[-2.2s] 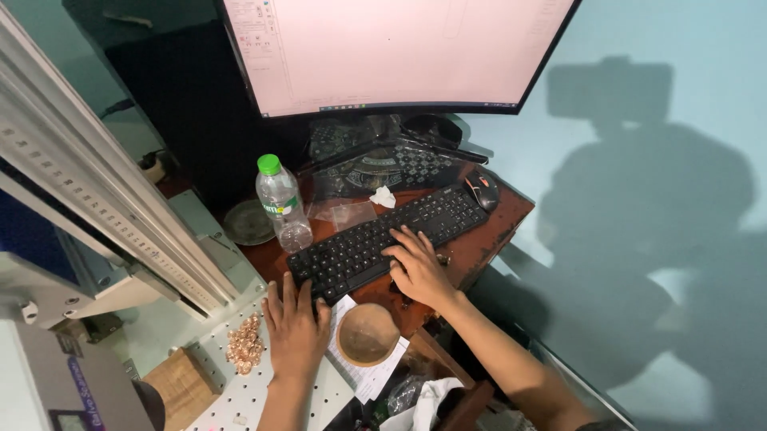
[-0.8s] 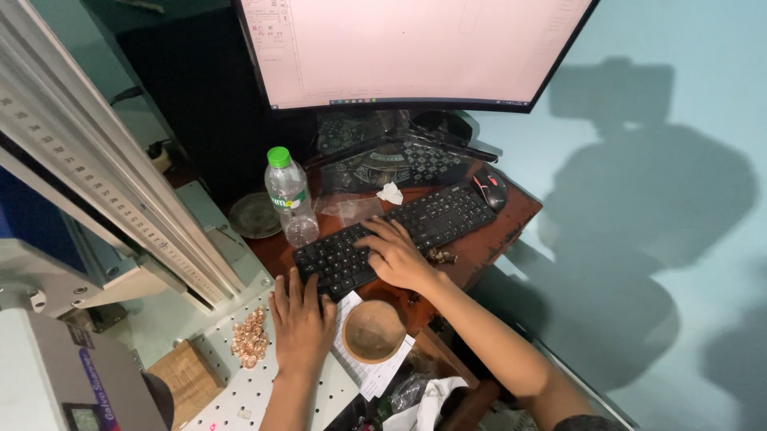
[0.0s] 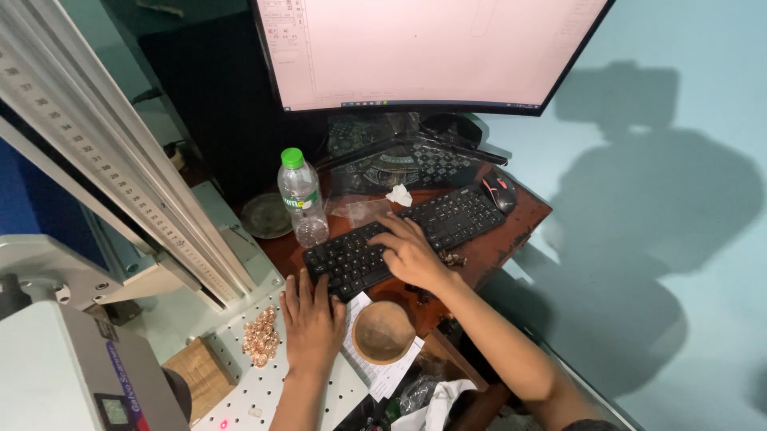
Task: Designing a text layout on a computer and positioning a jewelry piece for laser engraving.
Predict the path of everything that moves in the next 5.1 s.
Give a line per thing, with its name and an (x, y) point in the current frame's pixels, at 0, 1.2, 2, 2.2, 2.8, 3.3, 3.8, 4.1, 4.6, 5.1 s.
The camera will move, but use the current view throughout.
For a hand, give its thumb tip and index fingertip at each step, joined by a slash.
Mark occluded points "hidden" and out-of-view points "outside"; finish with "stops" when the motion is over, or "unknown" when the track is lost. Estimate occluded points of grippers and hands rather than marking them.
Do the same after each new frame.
right hand: (388, 248)/(370, 245) (421, 244)/(404, 243) (438, 267)/(413, 258) (410, 259)/(395, 243) (351, 275)/(344, 251) (378, 263)/(371, 237) (491, 185)/(497, 172) (490, 190)/(493, 174) (490, 188)/(492, 175) (495, 191)/(493, 177)

